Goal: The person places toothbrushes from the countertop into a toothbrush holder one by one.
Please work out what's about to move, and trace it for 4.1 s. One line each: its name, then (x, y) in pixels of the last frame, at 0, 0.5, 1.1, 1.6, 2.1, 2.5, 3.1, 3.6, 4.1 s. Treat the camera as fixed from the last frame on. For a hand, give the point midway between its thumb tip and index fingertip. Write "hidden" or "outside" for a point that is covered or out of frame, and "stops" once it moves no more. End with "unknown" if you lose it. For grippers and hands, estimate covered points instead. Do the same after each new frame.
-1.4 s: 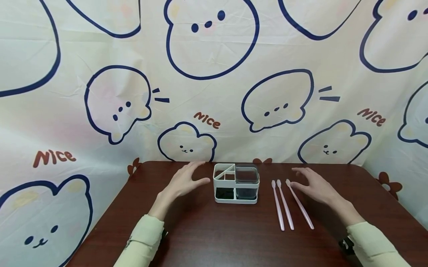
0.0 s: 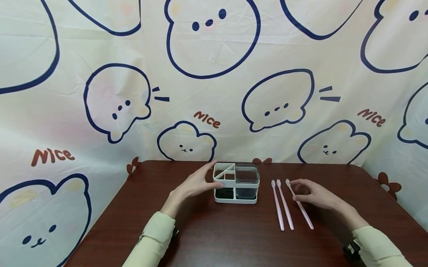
pink toothbrush: (300, 205) (300, 205) (300, 205) (300, 205) (303, 205) (301, 198) (297, 186) (289, 174) (277, 164)
right hand: (287, 190) (288, 193) (287, 195) (286, 196) (289, 198) (289, 189) (286, 177) (279, 166) (268, 157)

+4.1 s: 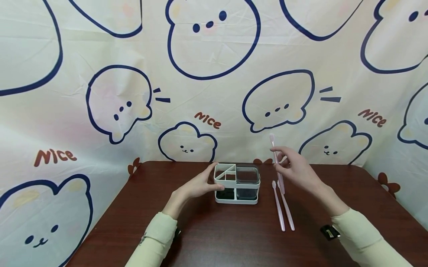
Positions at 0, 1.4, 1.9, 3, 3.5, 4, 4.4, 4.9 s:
pink toothbrush: (278, 164) (249, 147) (241, 147) (233, 170) (232, 174) stops
right hand: (268, 158) (241, 144) (233, 143) (225, 164) (225, 170) (229, 170) (238, 167) (247, 167)

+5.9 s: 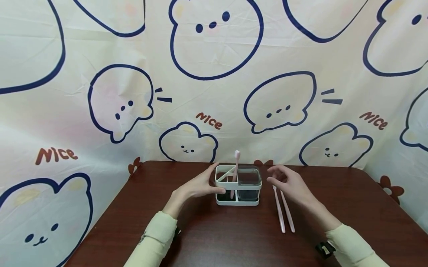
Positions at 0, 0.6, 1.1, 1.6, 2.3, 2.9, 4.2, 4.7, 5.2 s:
pink toothbrush: (286, 208) (286, 208) (286, 208) (286, 208) (286, 209) (290, 207) (282, 187) (275, 175) (264, 163)
right hand: (263, 176) (270, 182) (274, 189) (276, 194) (276, 201) (279, 201) (275, 180) (268, 170) (258, 161)

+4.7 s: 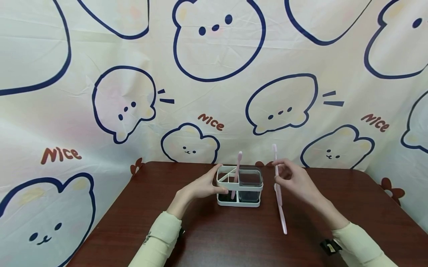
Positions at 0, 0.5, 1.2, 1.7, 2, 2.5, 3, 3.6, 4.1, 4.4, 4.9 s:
pink toothbrush: (278, 175) (267, 164) (253, 154) (244, 156) (242, 160) (238, 170) (237, 177) stops
right hand: (270, 171) (260, 162) (246, 154) (237, 155) (234, 160) (232, 167) (230, 175) (232, 179) (241, 178) (249, 176) (257, 175)

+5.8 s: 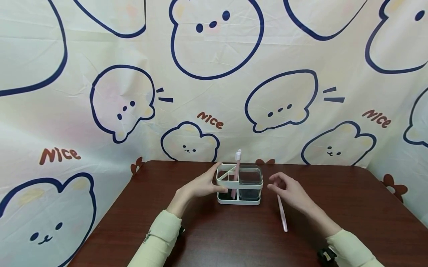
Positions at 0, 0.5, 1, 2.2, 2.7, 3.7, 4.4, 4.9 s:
pink toothbrush: (281, 207) (281, 207) (282, 207) (284, 202) (282, 195) (275, 172) (264, 159) (254, 154)
right hand: (265, 183) (266, 191) (270, 198) (274, 196) (272, 188) (266, 168) (255, 157) (246, 153)

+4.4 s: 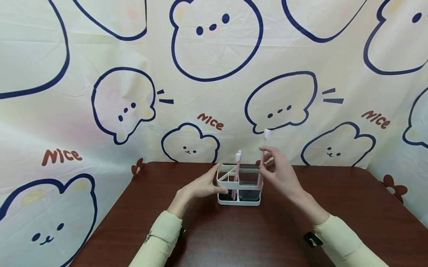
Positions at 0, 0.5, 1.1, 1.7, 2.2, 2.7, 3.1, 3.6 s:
pink toothbrush: (263, 159) (253, 154) (242, 154) (238, 161) (234, 170) (231, 175) stops
right hand: (255, 158) (246, 154) (235, 154) (229, 161) (227, 168) (226, 174) (224, 178) (232, 178)

